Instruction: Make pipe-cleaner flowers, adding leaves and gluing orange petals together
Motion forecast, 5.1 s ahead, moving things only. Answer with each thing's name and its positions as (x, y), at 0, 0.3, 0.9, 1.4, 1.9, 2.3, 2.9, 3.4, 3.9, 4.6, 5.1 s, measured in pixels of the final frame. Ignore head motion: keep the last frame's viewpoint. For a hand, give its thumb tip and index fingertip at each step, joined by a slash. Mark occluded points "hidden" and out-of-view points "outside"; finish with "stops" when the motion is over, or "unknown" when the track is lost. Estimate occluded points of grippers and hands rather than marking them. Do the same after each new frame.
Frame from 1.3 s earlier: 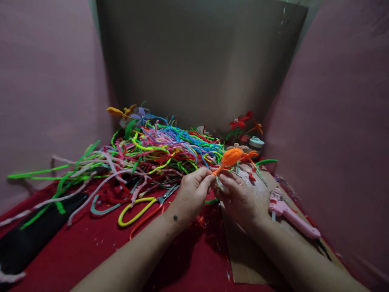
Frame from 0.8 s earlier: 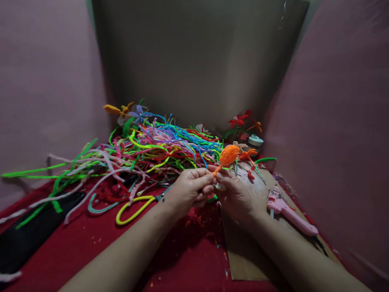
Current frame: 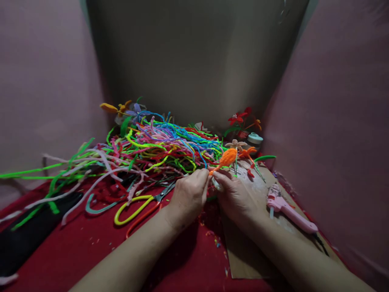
left hand: (209, 179)/(210, 184) (210, 175)/(212, 183) (216, 174)/(215, 181) (206, 179)/(210, 183) (209, 176)/(208, 186) (214, 174)/(210, 185) (215, 176)/(216, 185) (220, 180)/(219, 183) (211, 178)/(213, 182) (216, 173)/(213, 183) (216, 175)/(216, 183)

